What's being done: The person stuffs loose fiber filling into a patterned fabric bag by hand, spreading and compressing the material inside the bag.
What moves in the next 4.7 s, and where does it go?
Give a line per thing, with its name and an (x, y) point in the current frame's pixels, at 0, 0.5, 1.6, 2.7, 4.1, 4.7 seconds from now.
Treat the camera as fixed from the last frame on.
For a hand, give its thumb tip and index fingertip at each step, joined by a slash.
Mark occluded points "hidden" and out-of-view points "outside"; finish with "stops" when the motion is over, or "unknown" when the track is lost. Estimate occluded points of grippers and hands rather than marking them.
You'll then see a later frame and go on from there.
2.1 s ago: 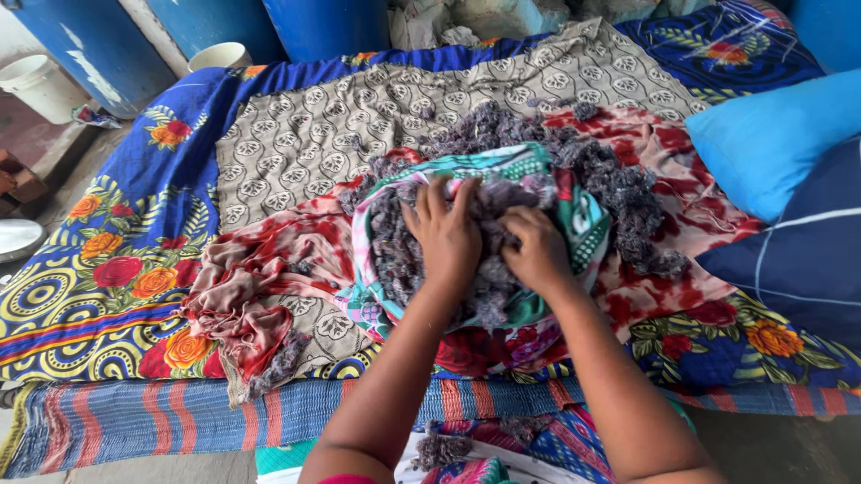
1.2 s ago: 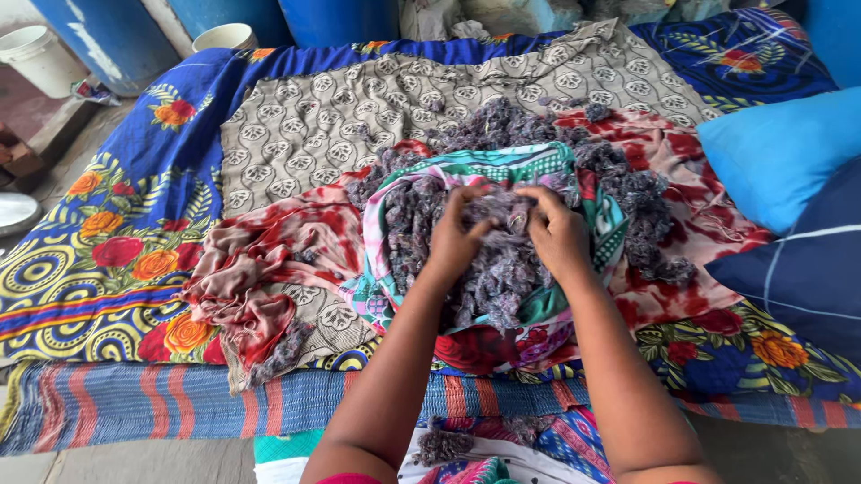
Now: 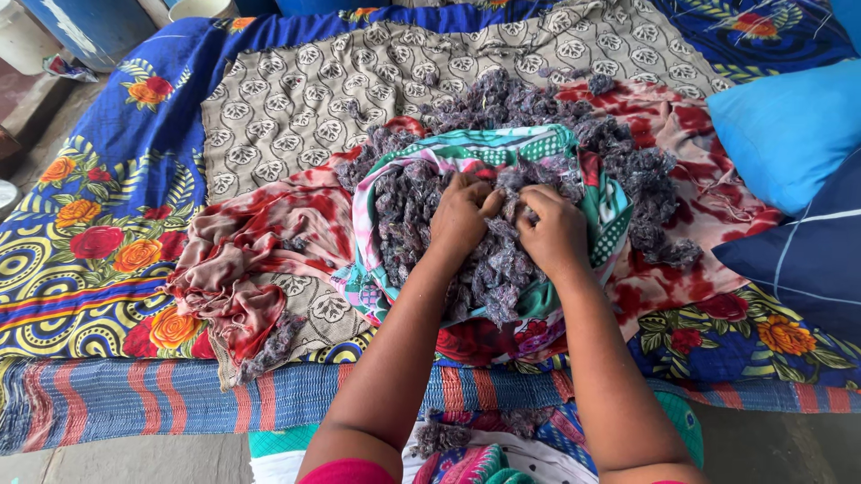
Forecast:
left hand: (499, 194)/(491, 194) (496, 204)/(492, 193) (511, 212)/(508, 194) (515, 192)/(508, 172) (520, 197)/(524, 179) (502, 206)/(509, 189)
right hand: (521, 212)/(523, 194) (530, 214)/(529, 203) (568, 188)/(567, 174) (539, 193)/(537, 184) (536, 216)/(548, 183) (562, 203)/(566, 188)

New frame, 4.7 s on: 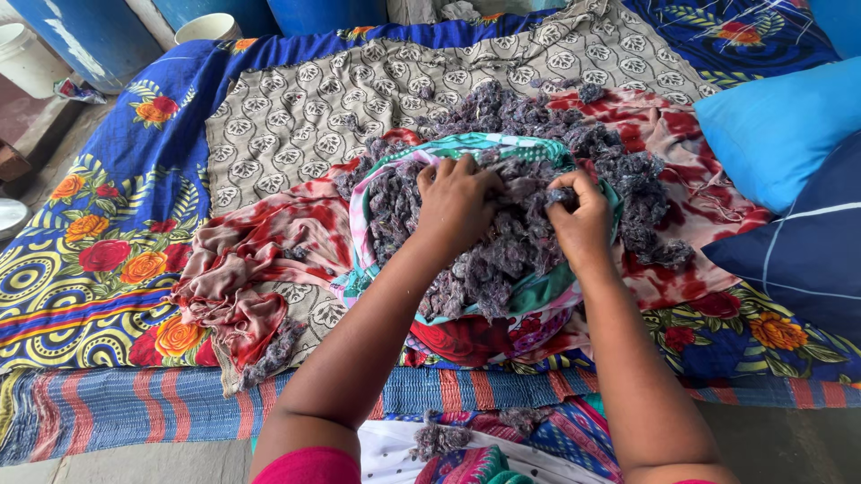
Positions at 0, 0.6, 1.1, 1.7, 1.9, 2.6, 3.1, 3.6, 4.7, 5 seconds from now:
patterned floral fabric bag with teal rim: (479, 251) (479, 251) (479, 251) (479, 251) (479, 251) (479, 251) (479, 251) (479, 251) (474, 270) (473, 274)
mass of grey-purple fiber filling: (478, 235) (478, 226) (481, 228) (476, 228) (465, 225) (476, 221) (475, 214) (472, 221) (443, 238) (444, 220)
left hand: (492, 206)/(499, 189) (473, 182)/(472, 180) (483, 190)/(488, 183) (474, 196)/(470, 188) (485, 209)/(481, 177) (449, 196)/(444, 173) (474, 214)/(469, 206) (474, 222)/(465, 210) (464, 325)/(468, 295) (453, 267)/(459, 258)
right hand: (551, 202)/(554, 188) (556, 206)/(555, 193) (532, 226)/(527, 199) (547, 207)/(554, 192) (489, 237)/(496, 190) (531, 201)/(541, 182) (527, 208)/(536, 184) (504, 229)/(504, 203) (487, 216)/(496, 175) (446, 199)/(433, 145)

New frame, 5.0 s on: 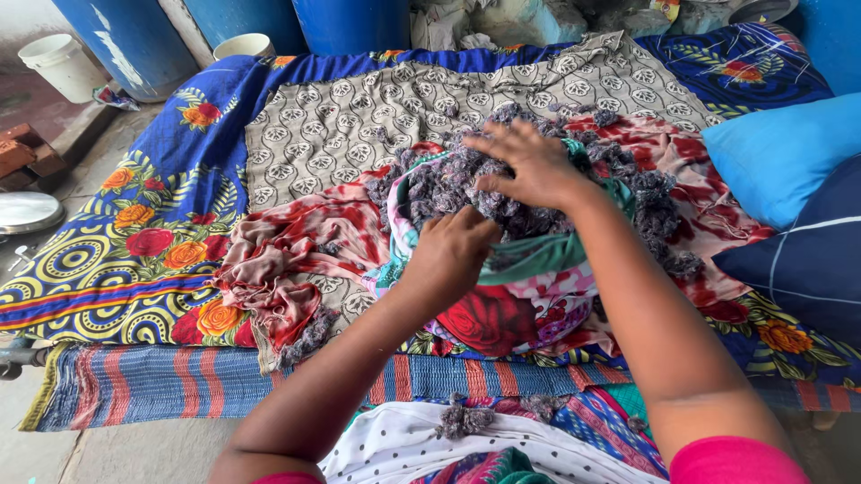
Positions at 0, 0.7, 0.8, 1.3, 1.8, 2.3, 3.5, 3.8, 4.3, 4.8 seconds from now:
patterned floral fabric bag with teal rim: (504, 255) (501, 255) (500, 256) (496, 258) (473, 168) (441, 119) (434, 200) (450, 204) (431, 196) (444, 200)
mass of grey-purple fiber filling: (491, 195) (496, 198) (496, 198) (491, 212) (470, 114) (439, 86) (427, 171) (441, 176) (425, 175) (435, 172)
left hand: (485, 249)/(491, 240) (495, 237)/(497, 227) (480, 199)/(483, 187) (409, 183)/(393, 177) (352, 33)/(348, 35) outside/(323, 3) (477, 218)/(488, 172) (475, 206)/(484, 175) (466, 194)/(474, 153) (446, 132)/(448, 101)
right hand: (477, 191)/(468, 143) (516, 266)/(490, 245) (535, 241)/(513, 228) (598, 191)/(597, 190) (604, 59)/(598, 59) (561, 35)/(559, 32) (516, 158)/(528, 132) (543, 167)/(548, 146) (500, 144)/(499, 134) (467, 203)/(463, 174)

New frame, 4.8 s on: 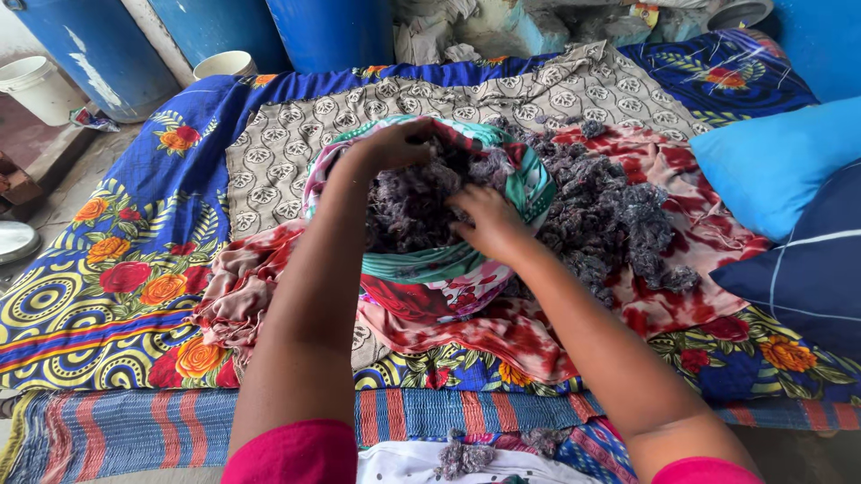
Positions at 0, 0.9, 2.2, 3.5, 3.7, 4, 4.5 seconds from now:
mass of grey-purple fiber filling: (420, 199) (400, 213) (400, 213) (400, 213) (400, 213) hidden hidden
large clump of grey-purple fiber: (585, 204) (597, 191) (594, 217) (450, 102) (391, 126) (398, 191) (413, 201)
left hand: (430, 156)/(432, 124) (583, 239)/(575, 189) (568, 213)/(564, 206) (450, 89)/(416, 34) (411, 139)/(370, 85) (393, 207)/(374, 168) (400, 231)/(417, 211)
right hand: (455, 229)/(449, 200) (605, 191)/(620, 169) (602, 211)/(609, 200) (510, 72)/(512, 51) (460, 126)/(462, 99) (451, 191)/(456, 169) (476, 196)/(465, 135)

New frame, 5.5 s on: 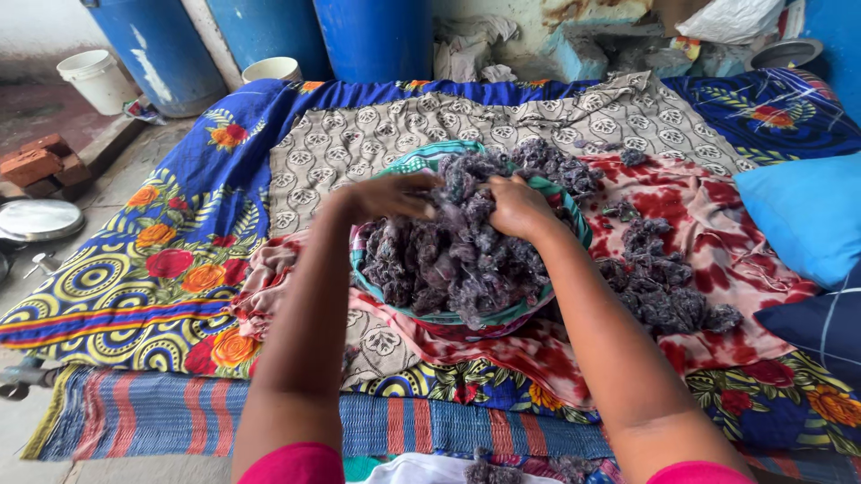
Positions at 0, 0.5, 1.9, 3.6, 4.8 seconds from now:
patterned floral fabric bag with teal rim: (465, 249) (467, 242) (497, 215) (407, 144) (364, 184)
large clump of grey-purple fiber: (471, 222) (474, 201) (509, 181) hidden hidden
left hand: (426, 222)/(437, 187) (432, 117)/(434, 114) (450, 92)/(443, 84) (236, 4)/(262, 10) (525, 266)/(529, 244)
right hand: (505, 218)/(489, 183) (516, 183)/(500, 157) (445, 267)/(423, 215) (563, 78)/(562, 51) (535, 204)/(542, 198)

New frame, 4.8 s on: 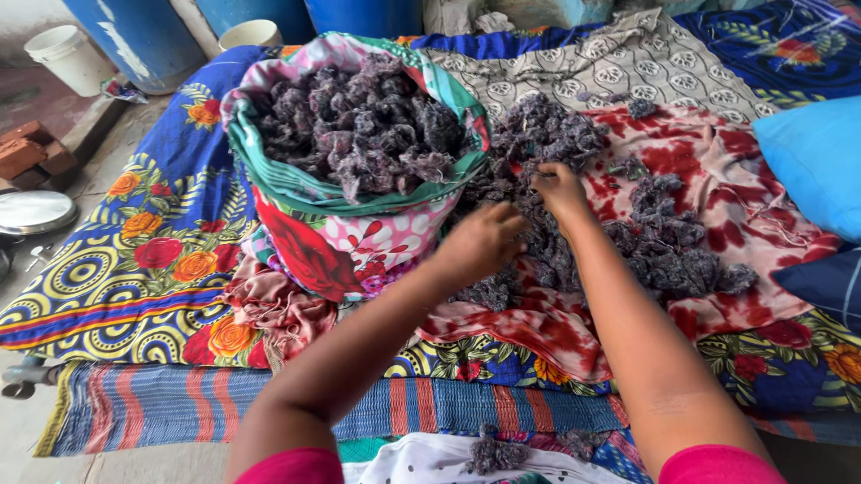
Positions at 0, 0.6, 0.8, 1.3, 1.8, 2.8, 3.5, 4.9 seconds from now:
bunch of grey fiber tufts: (535, 235) (519, 214) (519, 215) (517, 221) (562, 243) (567, 277) (565, 267) (649, 224)
left hand: (523, 248)/(526, 225) (493, 171)/(469, 149) (486, 169)/(455, 153) (499, 208)/(481, 183) (548, 244)/(542, 227) (529, 261)/(531, 247) (523, 259)/(487, 227) (623, 213)/(624, 173)
right hand: (534, 177)/(541, 169) (532, 252)/(569, 200) (531, 240)/(572, 195) (517, 252)/(545, 206) (571, 255)/(583, 218) (598, 295)/(591, 246) (594, 301)/(606, 229) (625, 239)/(638, 201)

